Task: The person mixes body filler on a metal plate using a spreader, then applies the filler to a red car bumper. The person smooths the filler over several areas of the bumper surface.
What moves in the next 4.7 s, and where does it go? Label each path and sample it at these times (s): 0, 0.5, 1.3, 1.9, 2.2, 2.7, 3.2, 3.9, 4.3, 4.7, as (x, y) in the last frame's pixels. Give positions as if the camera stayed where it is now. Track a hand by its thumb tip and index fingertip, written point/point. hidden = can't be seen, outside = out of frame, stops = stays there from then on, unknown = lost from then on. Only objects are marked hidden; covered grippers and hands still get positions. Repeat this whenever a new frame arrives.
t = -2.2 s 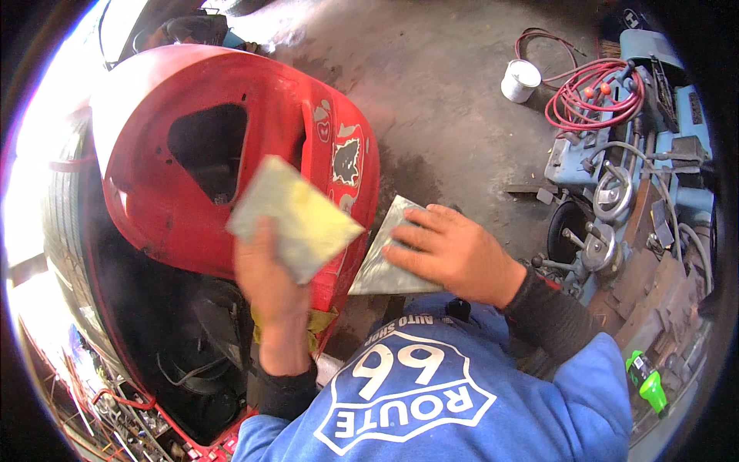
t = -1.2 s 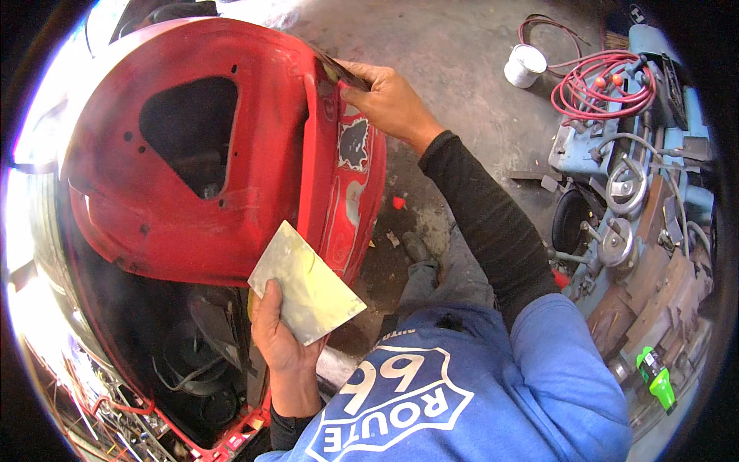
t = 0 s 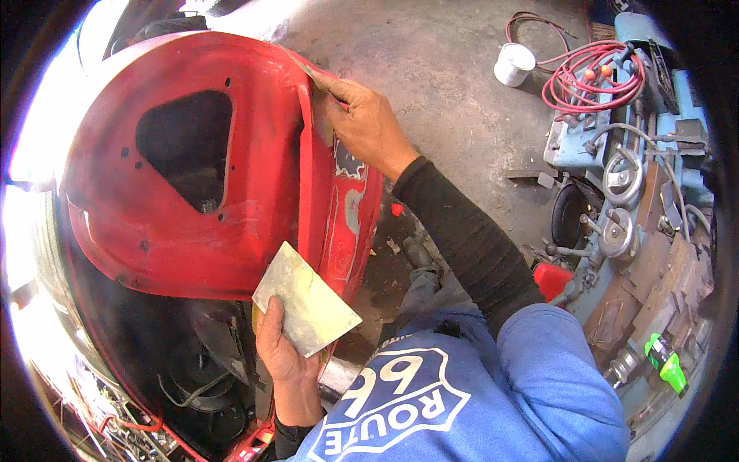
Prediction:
rectangular metal mixing plate: (305, 300) (294, 296) (295, 303) (300, 270) (392, 205) (339, 247) (325, 214) (282, 270) (286, 276) (287, 284)
tapered metal filler spreader: (318, 79) (359, 128) (329, 83) (398, 153) (439, 256) (468, 145) (401, 246) (330, 67) (329, 77) (314, 158)
left hand: (269, 300)/(280, 276) (259, 296)/(267, 273) (262, 304)/(270, 279) (263, 270)/(278, 241) (372, 198)/(397, 181) (301, 235)/(314, 216) (297, 211)/(320, 194) (235, 266)/(256, 233) (241, 273)/(264, 242) (244, 280)/(263, 250)
right hand: (330, 102)/(317, 73) (365, 166)/(360, 131) (340, 106)/(320, 79) (408, 196)/(397, 147) (467, 269)/(444, 243) (459, 190)/(453, 149) (428, 263)/(397, 241) (343, 89)/(332, 71) (333, 86)/(318, 67) (337, 167)/(321, 130)

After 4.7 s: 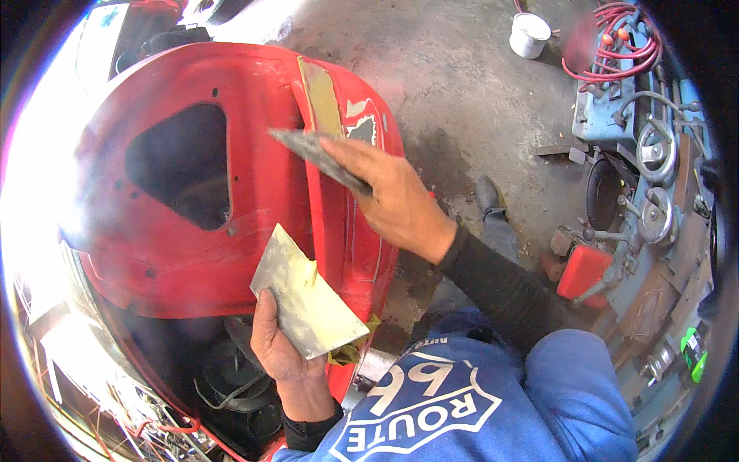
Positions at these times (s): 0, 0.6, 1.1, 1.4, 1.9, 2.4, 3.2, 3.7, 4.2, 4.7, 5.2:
rectangular metal mixing plate: (305, 295) (305, 298) (295, 302) (296, 290) (312, 260) (283, 299) (359, 215) (270, 264) (269, 263) (288, 270) (263, 323)
tapered metal filler spreader: (320, 158) (325, 69) (318, 137) (381, 165) (432, 210) (353, 143) (465, 222) (359, 62) (348, 74) (407, 168) (429, 109)
left hand: (260, 293)/(278, 260) (263, 298)/(280, 264) (254, 301)/(270, 266) (254, 290)/(273, 251) (268, 251)/(287, 215) (247, 284)/(266, 259) (310, 197)/(337, 177) (227, 232)/(238, 202) (230, 241)/(242, 209) (248, 254)/(274, 229) (235, 302)/(238, 264)
right hand: (347, 165)/(322, 128) (334, 82)/(316, 61) (338, 164)/(322, 125) (395, 214)/(373, 161) (453, 234)/(422, 204) (376, 170)/(344, 144) (486, 203)/(460, 209) (379, 59)/(379, 70) (380, 74)/(370, 78) (446, 182)/(411, 160) (438, 131)/(423, 127)

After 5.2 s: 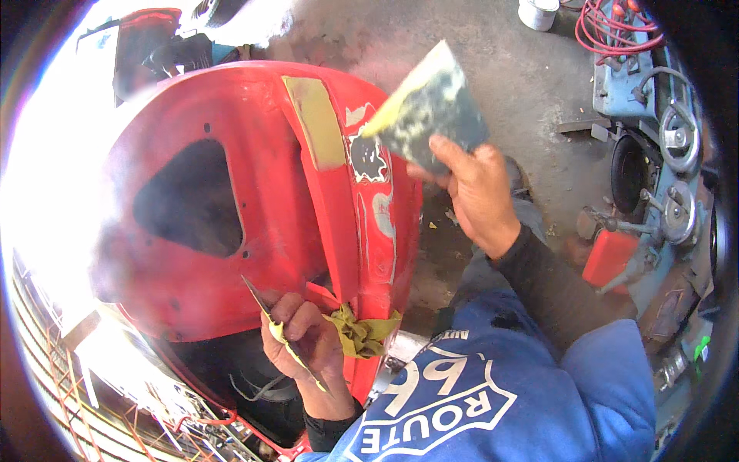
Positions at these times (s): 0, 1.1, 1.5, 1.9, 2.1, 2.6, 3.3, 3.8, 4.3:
rectangular metal mixing plate: (283, 335) (310, 294) (345, 226) (341, 248) (276, 269) (395, 263) (302, 314) (300, 319) (302, 339)
tapered metal filler spreader: (430, 111) (390, 63) (463, 128) (461, 259) (510, 268) (489, 216) (376, 48) (379, 162) (361, 208)
left hand: (257, 318)/(255, 285) (267, 275)/(292, 243) (289, 228)/(306, 195) (288, 268)/(312, 211) (205, 308)/(209, 248) (335, 246)/(363, 203) (257, 308)/(269, 274) (259, 312)/(265, 274) (265, 329)/(276, 297)
right hand: (441, 135)/(425, 130) (396, 100)/(391, 100) (522, 163)/(476, 120) (501, 315)/(455, 289) (560, 288)/(521, 265) (525, 272)/(484, 261) (380, 71)/(390, 82) (395, 204)/(393, 168) (390, 237)/(380, 199)

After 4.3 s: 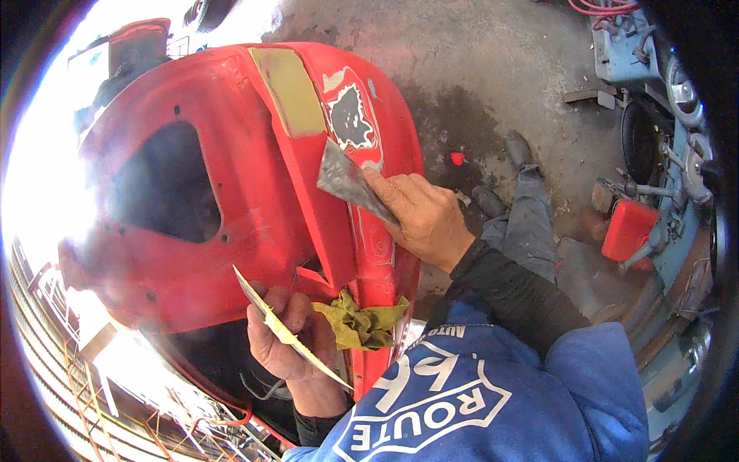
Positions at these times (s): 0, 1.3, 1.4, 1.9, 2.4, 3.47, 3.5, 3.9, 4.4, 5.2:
rectangular metal mixing plate: (285, 330) (281, 321) (288, 317) (406, 143) (366, 240) (329, 288) (340, 279) (331, 263) (315, 294) (304, 316)
tapered metal filler spreader: (350, 182) (292, 71) (289, 67) (477, 57) (469, 6) (406, 89) (413, 94) (457, 61) (326, 13) (314, 33)
left hand: (246, 320)/(251, 284) (240, 307)/(247, 278) (248, 300)/(257, 272) (377, 134)/(409, 105) (305, 210)/(335, 173) (281, 284)/(299, 249) (288, 278)/(309, 242) (285, 253)/(297, 217) (267, 277)/(266, 236) (262, 298)/(258, 269)
right hand: (387, 213)/(369, 170) (341, 98)/(329, 78) (336, 89)/(327, 70) (556, 63)/(541, 91) (503, 31)/(494, 43) (423, 114)/(423, 134) (444, 117)/(439, 141) (474, 87)/(470, 109) (331, 37)/(341, 21) (316, 57)/(328, 19)

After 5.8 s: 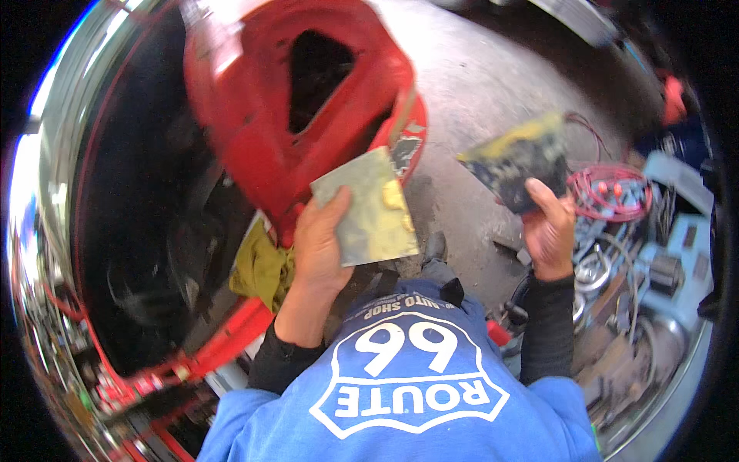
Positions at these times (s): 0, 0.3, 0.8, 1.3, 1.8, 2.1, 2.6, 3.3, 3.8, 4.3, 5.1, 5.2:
rectangular metal mixing plate: (367, 208) (383, 246) (281, 274) (303, 308) (265, 343) (270, 339) (286, 336) (304, 329) (289, 385) (302, 383) (289, 399) (280, 420)
tapered metal filler spreader: (520, 159) (444, 188) (392, 283) (343, 311) (434, 250) (435, 273) (467, 279) (456, 284) (411, 257) (322, 318) (254, 380) (246, 406)
yellow-green rag: (263, 266) (263, 266) (263, 266) (263, 266) (263, 266) (263, 266) (263, 266) (263, 266) (263, 266) (263, 266) (279, 264) (286, 255)
left hand: (341, 187)/(359, 176) (355, 230)/(371, 215) (230, 278)/(244, 252) (277, 296)/(300, 273) (233, 337)/(252, 324) (236, 335)/(258, 320) (250, 331)/(275, 314) (268, 325)/(285, 311) (270, 393)/(274, 381) (282, 390)/(280, 370) (272, 413)/(267, 390) (268, 435)/(259, 418)
right hand: (532, 184)/(529, 165) (471, 222)/(446, 197) (396, 314)/(370, 301) (365, 346)/(333, 334) (476, 260)/(432, 235) (501, 234)/(432, 248) (517, 244)/(440, 248) (511, 264)/(437, 257) (450, 220)/(398, 231) (337, 296)/(314, 299) (302, 258)/(269, 240) (314, 240)/(281, 232)

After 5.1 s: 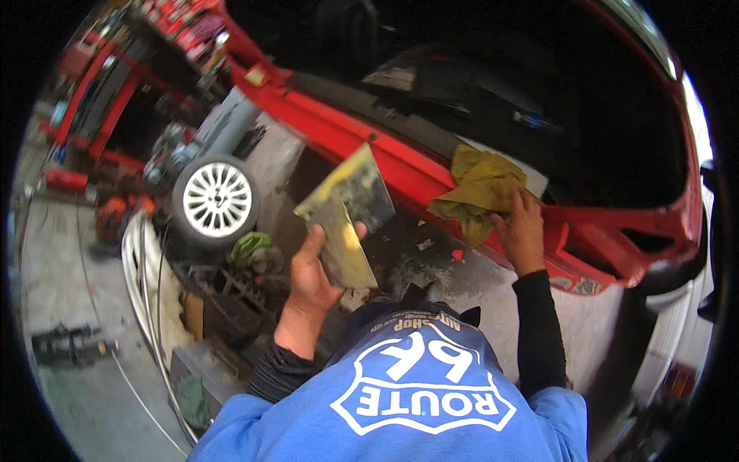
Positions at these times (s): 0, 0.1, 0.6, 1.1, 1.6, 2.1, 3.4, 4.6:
rectangular metal mixing plate: (342, 245) (300, 241) (211, 266) (185, 236) (152, 185) (154, 119) (227, 19) outside
tapered metal filler spreader: (352, 191) (299, 185) (196, 225) (173, 204) (148, 161) (159, 102) (240, 9) outside
yellow-green rag: (479, 191) (478, 192) (476, 182) (284, 177) (216, 123) (212, 96) (250, 14) outside
left hand: (311, 228)/(334, 209) (266, 230)/(282, 206) (188, 274)/(187, 249) (167, 243)/(166, 227) (138, 191)/(138, 179) (145, 122)/(148, 112) (223, 15)/(231, 12) outside
right hand: (496, 217)/(513, 183) (505, 222)/(511, 190) (491, 166)/(486, 160) (279, 141)/(285, 151) (217, 116)/(222, 118) (214, 86)/(217, 88) (248, 12)/(249, 15) outside

